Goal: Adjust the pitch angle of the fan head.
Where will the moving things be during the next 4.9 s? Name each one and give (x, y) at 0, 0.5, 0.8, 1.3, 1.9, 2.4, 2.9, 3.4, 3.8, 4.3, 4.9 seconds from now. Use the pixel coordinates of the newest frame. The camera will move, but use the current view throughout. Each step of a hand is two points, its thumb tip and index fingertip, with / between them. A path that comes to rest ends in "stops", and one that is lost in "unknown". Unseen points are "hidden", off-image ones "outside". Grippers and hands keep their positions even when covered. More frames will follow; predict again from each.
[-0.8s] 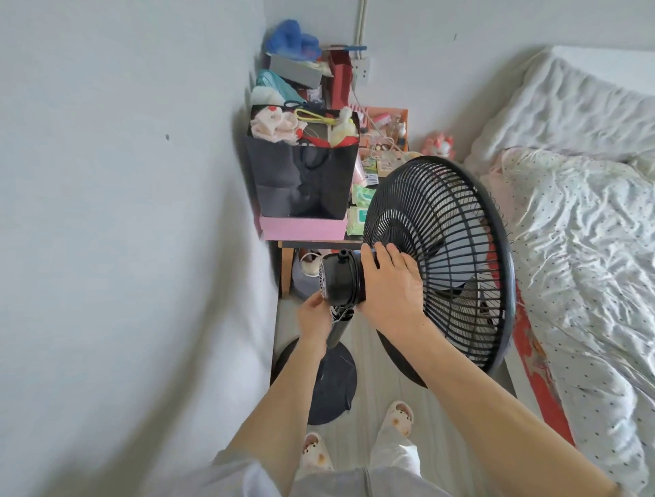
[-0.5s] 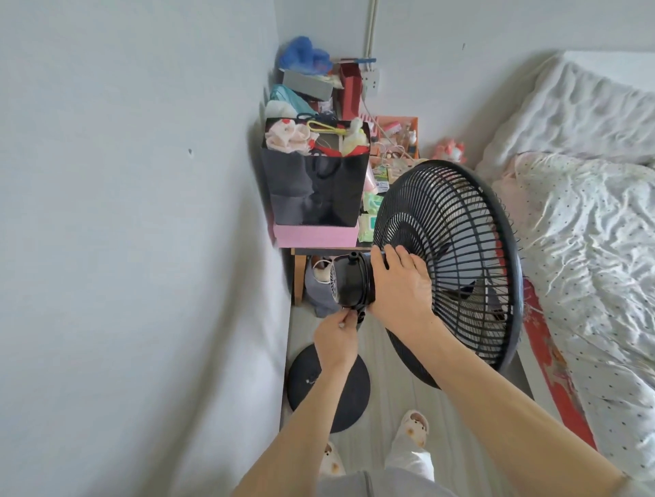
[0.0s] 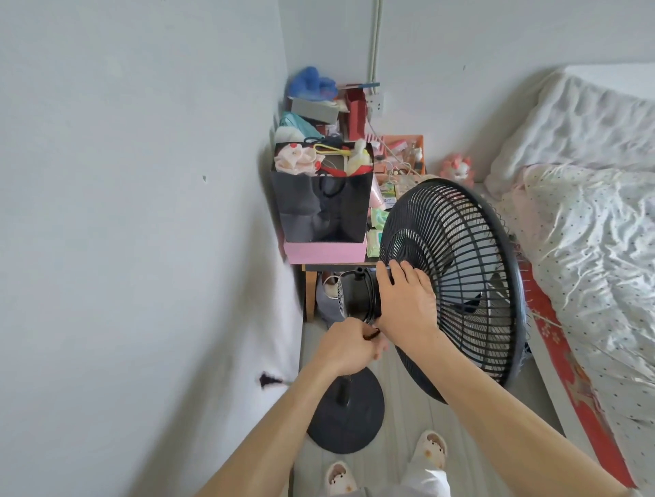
black pedestal fan: (442, 287) (439, 288) (442, 288) (445, 283) (443, 279) (446, 282) (442, 282) (440, 281) (434, 278) (431, 274) (431, 273)
black fan power cord: (368, 320) (405, 286) (404, 279) (392, 266) (373, 286) (370, 302) (357, 313) (356, 312) (350, 304) (354, 298) (357, 298)
left hand: (376, 337)/(372, 359) (378, 267)/(368, 282) (377, 250)/(370, 256) (361, 258)/(362, 264) (340, 302)/(351, 296) (358, 322)/(362, 313) (355, 321)/(356, 321) (352, 323)/(353, 328) (348, 333)/(355, 338) (347, 329)/(349, 325) (347, 326)/(348, 325)
right hand: (386, 317)/(389, 275) (380, 326)/(385, 280) (380, 332)/(387, 281) (379, 325)/(387, 276) (381, 319)/(385, 273) (388, 321)/(390, 273) (381, 313)/(384, 266) (380, 317)/(382, 268) (376, 316)/(378, 268) (374, 308)/(376, 263) (374, 308)/(378, 263)

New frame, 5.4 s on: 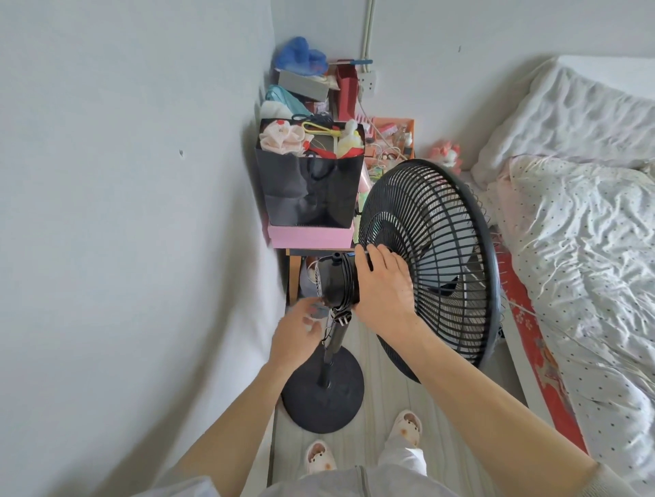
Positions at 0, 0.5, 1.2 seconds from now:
black pedestal fan: (420, 267) (430, 281) (440, 300)
left hand: (315, 320)/(321, 304) (333, 257)/(344, 250) (364, 257)/(359, 245)
right hand: (360, 306)/(366, 255) (365, 314)/(376, 265) (445, 209)/(445, 183)

